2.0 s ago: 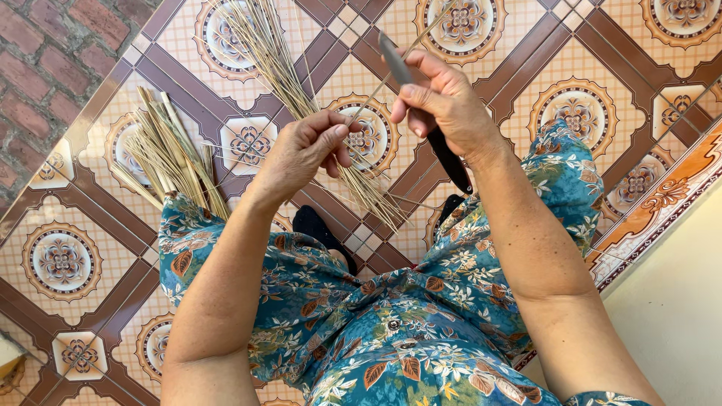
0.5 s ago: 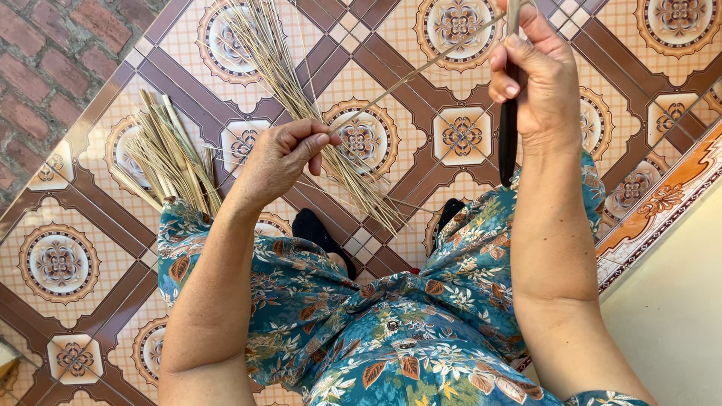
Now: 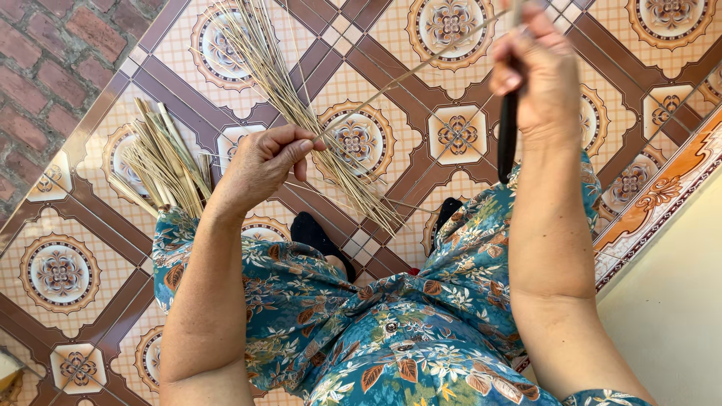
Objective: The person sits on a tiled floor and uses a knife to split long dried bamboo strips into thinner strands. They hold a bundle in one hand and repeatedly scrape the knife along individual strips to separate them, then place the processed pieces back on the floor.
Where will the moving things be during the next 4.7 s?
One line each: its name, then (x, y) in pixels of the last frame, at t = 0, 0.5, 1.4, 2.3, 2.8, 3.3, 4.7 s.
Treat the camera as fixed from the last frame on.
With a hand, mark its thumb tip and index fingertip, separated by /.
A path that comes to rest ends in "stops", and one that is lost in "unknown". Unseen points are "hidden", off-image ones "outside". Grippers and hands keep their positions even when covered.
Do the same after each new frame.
black-handled knife: (511, 85) (461, 100) (510, 75) (411, 127) (478, 78) (430, 101) (461, 85)
thin tan bamboo strip: (372, 98) (374, 88) (372, 81) (352, 77) (352, 81) (372, 87) (369, 73)
left hand: (309, 140)/(323, 147) (306, 138)/(320, 145) (298, 136)/(313, 142) (305, 127)/(321, 134) (302, 130)/(319, 139) (309, 136)/(325, 143) (302, 129)/(316, 133)
right hand: (518, 29)/(514, 4) (452, 67)/(464, 14) (526, 25)/outside (388, 114)/(400, 37) (470, 31)/outside (417, 74)/(413, 36) (450, 51)/(460, 7)

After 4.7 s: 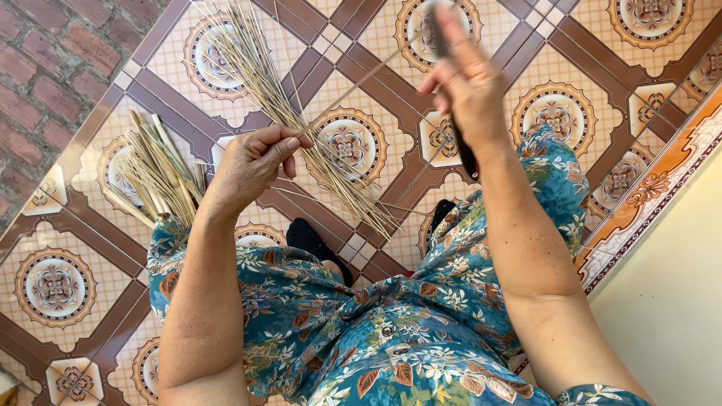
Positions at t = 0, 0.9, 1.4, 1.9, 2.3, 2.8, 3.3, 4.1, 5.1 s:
black-handled knife: (452, 90) (499, 82) (405, 128) (443, 104) (403, 127) (428, 111) (418, 118) (433, 107) (471, 92)
thin tan bamboo strip: (361, 81) (359, 85) (356, 100) (346, 99) (346, 104) (341, 104) (344, 105) (327, 113) (316, 122)
left hand: (296, 138)/(310, 142) (284, 143)/(299, 146) (316, 137)/(330, 136) (298, 139)/(311, 140) (308, 138)/(319, 136) (295, 140)/(309, 137) (319, 134)/(331, 125) (300, 141)/(311, 133) (293, 143)/(309, 140)
right hand: (440, 57)/(448, 14) (506, 29)/outside (387, 100)/(376, 72) (432, 68)/(428, 33) (387, 100)/(375, 76) (414, 81)/(406, 45) (405, 87)/(397, 54) (422, 72)/(411, 45) (466, 50)/(458, 18)

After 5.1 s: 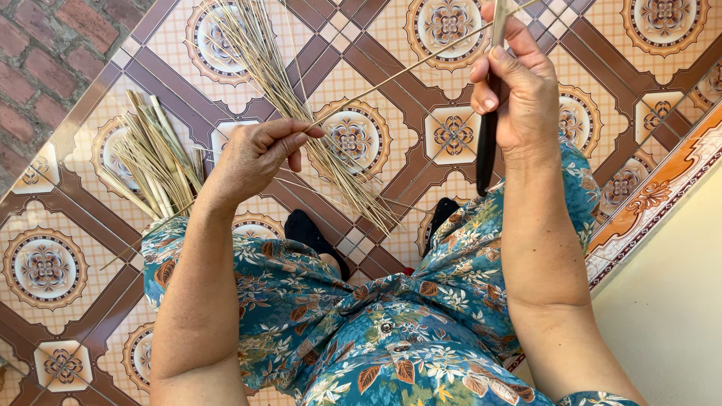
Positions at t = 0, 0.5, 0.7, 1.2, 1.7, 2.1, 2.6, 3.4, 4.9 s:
black-handled knife: (492, 92) (524, 89) (509, 91) (425, 117) (437, 110) (440, 103) (394, 137) (406, 126) (406, 126)
thin tan bamboo strip: (329, 115) (321, 113) (303, 111) (333, 115) (321, 112) (337, 117) stops
left hand: (304, 135)/(320, 133) (288, 136)/(305, 134) (287, 127)/(304, 124) (311, 131)/(328, 129) (305, 124)/(322, 123) (324, 128)/(336, 130) (335, 123)/(347, 119) (333, 125)/(343, 116) (333, 127)/(343, 124)
right hand: (490, 48)/(484, 14) (552, 26)/(547, 4) (530, 37)/(525, 21) (413, 85)/(408, 71) (439, 79)/(437, 47) (435, 70)/(433, 61) (384, 119)/(374, 96) (395, 100)/(391, 72) (389, 103)/(387, 73)

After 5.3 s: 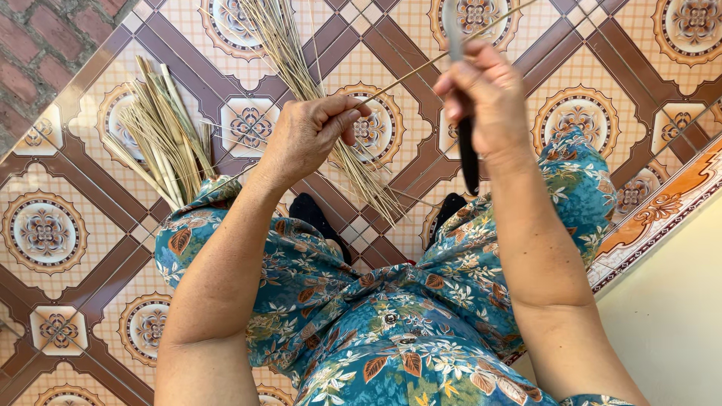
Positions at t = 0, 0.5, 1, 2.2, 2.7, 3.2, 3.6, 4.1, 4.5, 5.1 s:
black-handled knife: (463, 96) (450, 106) (412, 128) (417, 123) (412, 134) (475, 93) (411, 138) (466, 99) (525, 86) (561, 86)
left hand: (357, 112)/(365, 113) (354, 107)/(365, 100) (360, 105)/(371, 94) (364, 106)/(372, 101) (359, 110)/(371, 110) (351, 117)/(366, 120) (354, 114)/(371, 120) (346, 120)/(366, 121) (328, 125)/(347, 131) (321, 129)/(340, 138)
right hand: (459, 61)/(459, 49) (440, 72)/(434, 52) (397, 107)/(388, 81) (405, 100)/(398, 75) (399, 115)/(390, 80) (475, 62)/(466, 47) (399, 123)/(391, 90) (463, 70)/(456, 48) (543, 33)/(542, 4) (597, 18)/outside

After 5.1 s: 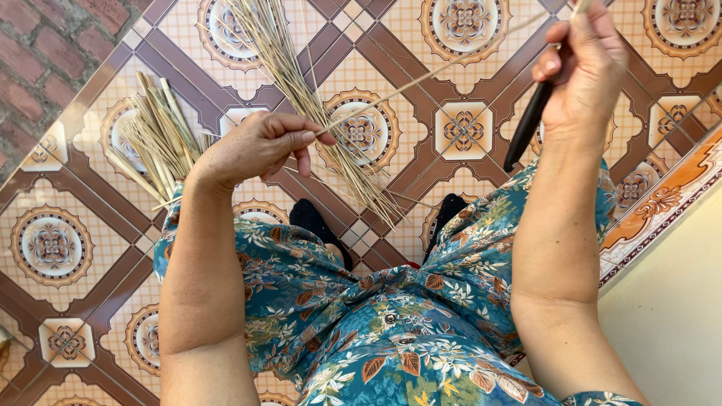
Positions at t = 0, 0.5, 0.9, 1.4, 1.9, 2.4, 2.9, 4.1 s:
black-handled knife: (548, 79) (476, 90) (446, 108) (503, 85) (448, 108) (422, 125) (439, 109) (500, 82)
thin tan bamboo strip: (350, 115) (362, 106) (364, 107) (362, 111) (362, 110) (369, 102) (362, 105) (368, 89)
left hand: (311, 132)/(331, 140) (345, 120)/(361, 124) (352, 116)/(368, 123) (345, 121)/(358, 130) (344, 120)/(358, 127) (357, 116)/(365, 109) (345, 115)/(357, 119) (337, 115)/(350, 121)
right hand: (580, 10)/outside (470, 54)/(464, 27) (433, 78)/(426, 59) (502, 39)/(494, 26) (439, 77)/(432, 60) (405, 100)/(397, 73) (421, 80)/(415, 54) (508, 32)/(503, 14)

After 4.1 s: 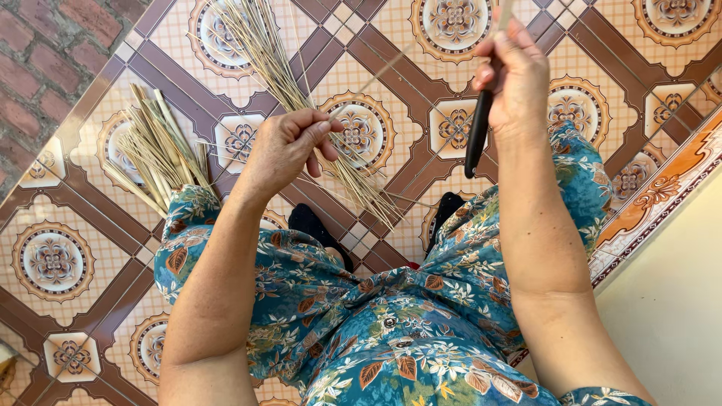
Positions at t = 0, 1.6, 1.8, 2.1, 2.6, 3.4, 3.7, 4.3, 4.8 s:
black-handled knife: (490, 81) (395, 150) (358, 142) (328, 130) (330, 130) (327, 126) (338, 122) (416, 88) (434, 94)
thin tan bamboo strip: (359, 94) (455, 60) stops
thin pale bamboo strip: (301, 56) (301, 56) (301, 56) (301, 56) (289, 48) outside (308, 27) outside outside
right hand: (495, 32)/(489, 13) (373, 147)/(375, 147) (336, 135)/(334, 134) (304, 121)/(310, 117) (309, 121)/(319, 121) (297, 102)/(305, 96) (310, 97)/(314, 95) (394, 55)/(396, 52) (422, 59)/(406, 40)

